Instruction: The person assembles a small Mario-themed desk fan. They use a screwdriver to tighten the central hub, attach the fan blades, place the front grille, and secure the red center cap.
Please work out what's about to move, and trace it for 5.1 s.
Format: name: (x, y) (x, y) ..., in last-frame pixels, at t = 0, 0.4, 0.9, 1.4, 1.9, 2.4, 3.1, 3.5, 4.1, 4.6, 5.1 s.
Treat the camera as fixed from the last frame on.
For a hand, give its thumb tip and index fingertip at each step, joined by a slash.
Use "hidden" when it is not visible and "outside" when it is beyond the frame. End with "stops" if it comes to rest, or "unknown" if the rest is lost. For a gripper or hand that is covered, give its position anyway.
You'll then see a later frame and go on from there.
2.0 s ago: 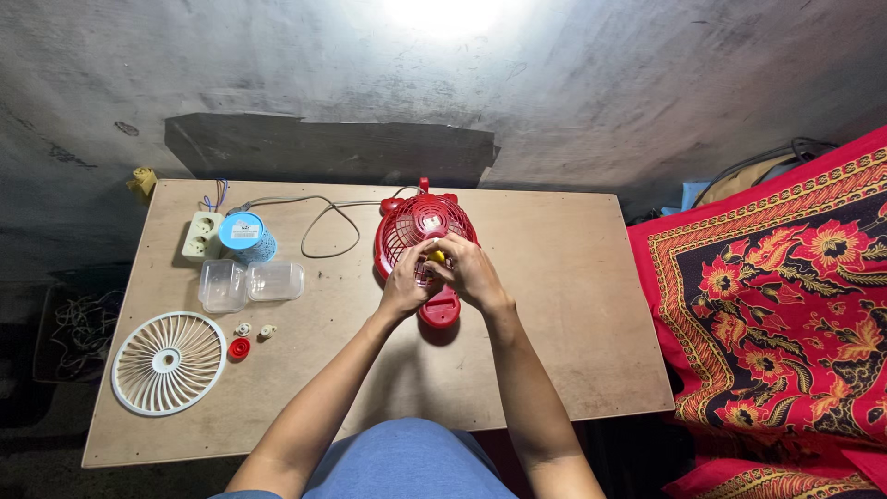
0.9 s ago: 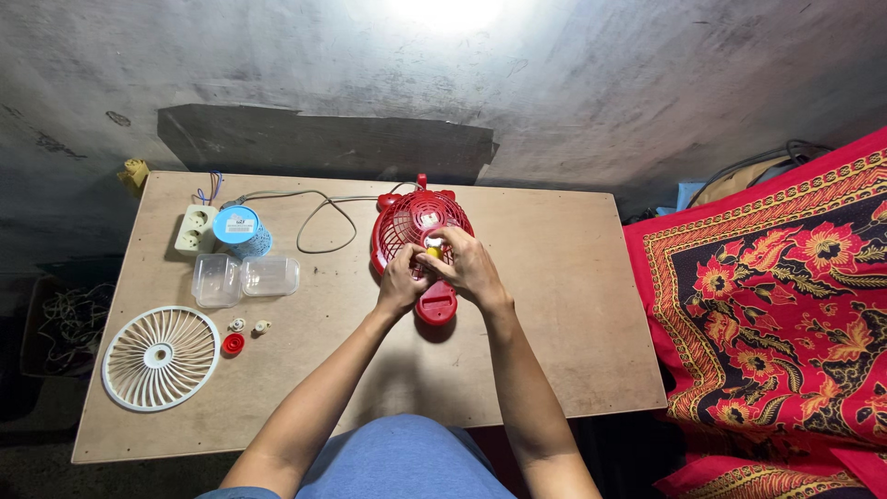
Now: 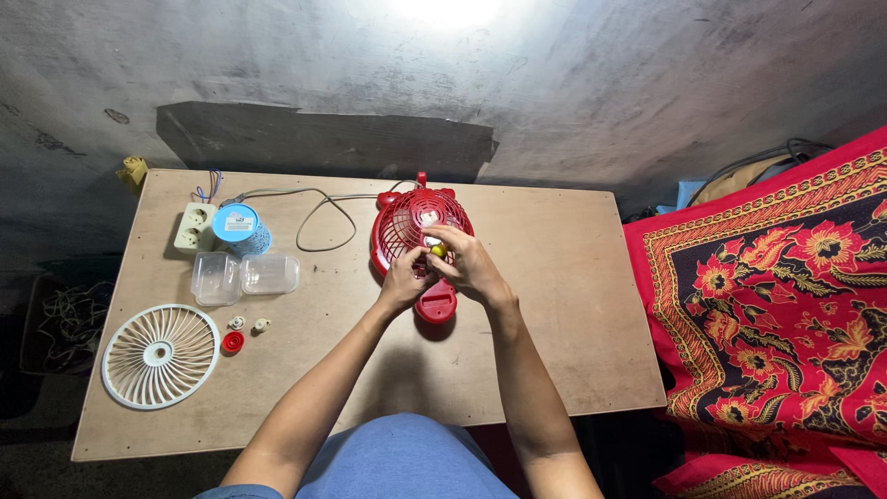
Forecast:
left hand: (442, 274)/(434, 257) (445, 277)/(427, 243) (440, 271)/(432, 250) (438, 270)/(424, 254) (444, 277)/(424, 244) (442, 270)/(435, 247) (444, 275)/(430, 254) (444, 276)/(424, 245) (443, 276)/(427, 237) (444, 276)/(432, 252) (441, 268)/(425, 254)
right hand: (426, 258)/(423, 230) (425, 257)/(440, 243) (428, 265)/(419, 243) (423, 255)/(435, 235) (427, 255)/(437, 240) (429, 259)/(420, 240) (430, 264)/(420, 239) (424, 257)/(434, 244) (425, 260)/(427, 244) (429, 268)/(418, 241) (424, 256)/(439, 245)

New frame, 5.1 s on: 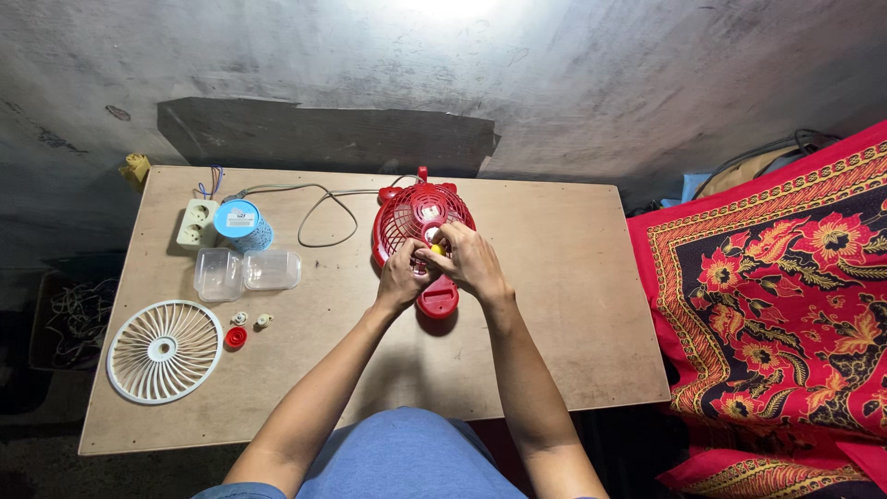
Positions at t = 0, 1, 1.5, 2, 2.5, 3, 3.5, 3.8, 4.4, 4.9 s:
right hand: (424, 253)/(439, 242) (429, 260)/(420, 232) (422, 251)/(438, 240) (430, 251)/(433, 240) (429, 254)/(421, 237) (424, 252)/(428, 230) (424, 252)/(435, 238) (428, 259)/(421, 232) (426, 255)/(426, 227) (425, 253)/(438, 241)

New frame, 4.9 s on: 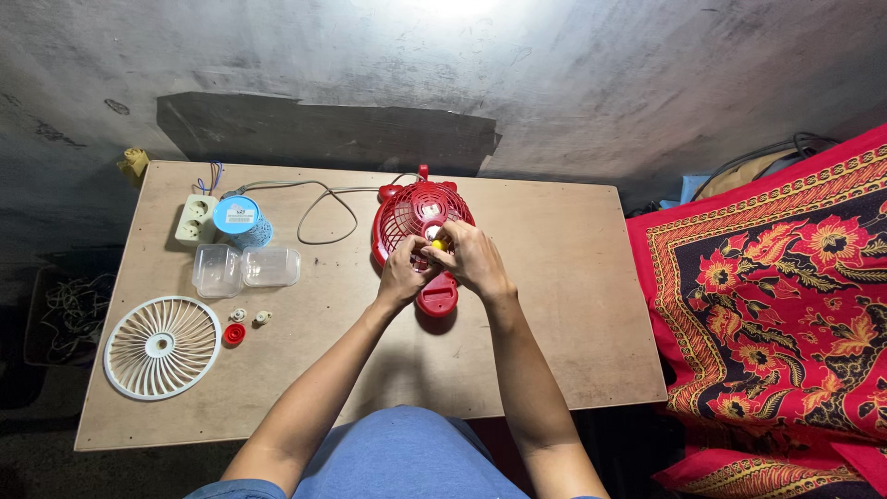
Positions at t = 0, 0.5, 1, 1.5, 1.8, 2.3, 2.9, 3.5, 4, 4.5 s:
right hand: (426, 251)/(439, 239) (428, 250)/(433, 239) (425, 255)/(417, 232) (423, 251)/(425, 228) (425, 250)/(432, 238) (432, 257)/(423, 233) (428, 251)/(426, 227) (427, 251)/(427, 224) (424, 249)/(433, 232) (429, 254)/(425, 237)

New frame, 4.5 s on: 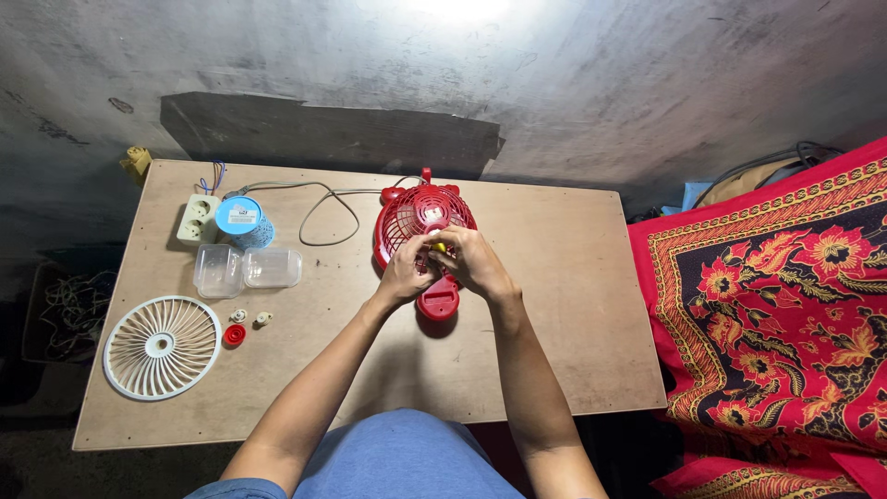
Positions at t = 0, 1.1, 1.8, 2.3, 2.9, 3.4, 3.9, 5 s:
left hand: (440, 267)/(438, 234) (440, 267)/(431, 249) (441, 266)/(432, 245) (451, 270)/(431, 250) (452, 273)/(433, 245) (443, 269)/(435, 238) (442, 268)/(434, 251) (441, 267)/(428, 249)

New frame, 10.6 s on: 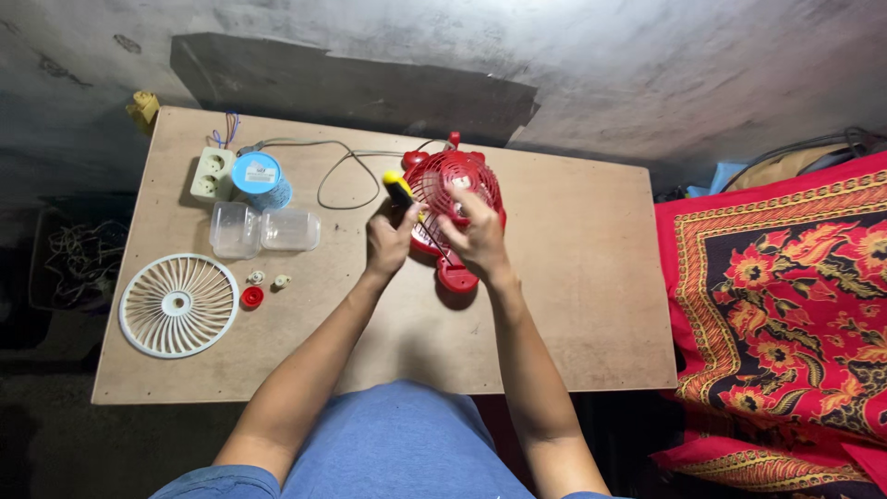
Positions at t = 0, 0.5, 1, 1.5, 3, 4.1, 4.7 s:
yellow and black screwdriver: (414, 211) (360, 263) (357, 272) (354, 291) stops
red Mario desk fan: (452, 207) (452, 207) (452, 207) (452, 207) (463, 170) (447, 239) (438, 233)
left hand: (416, 206)/(416, 201) (361, 259)/(321, 236) (361, 274)/(335, 242) (391, 280)/(374, 248) (425, 207)/(427, 167) (414, 200)/(400, 178) (400, 217)/(379, 188)
right hand: (440, 216)/(447, 185) (365, 274)/(368, 268) (368, 281)/(373, 271) (431, 280)/(445, 246) (506, 191)/(517, 164) (484, 207)/(494, 184) (455, 208)/(465, 181)

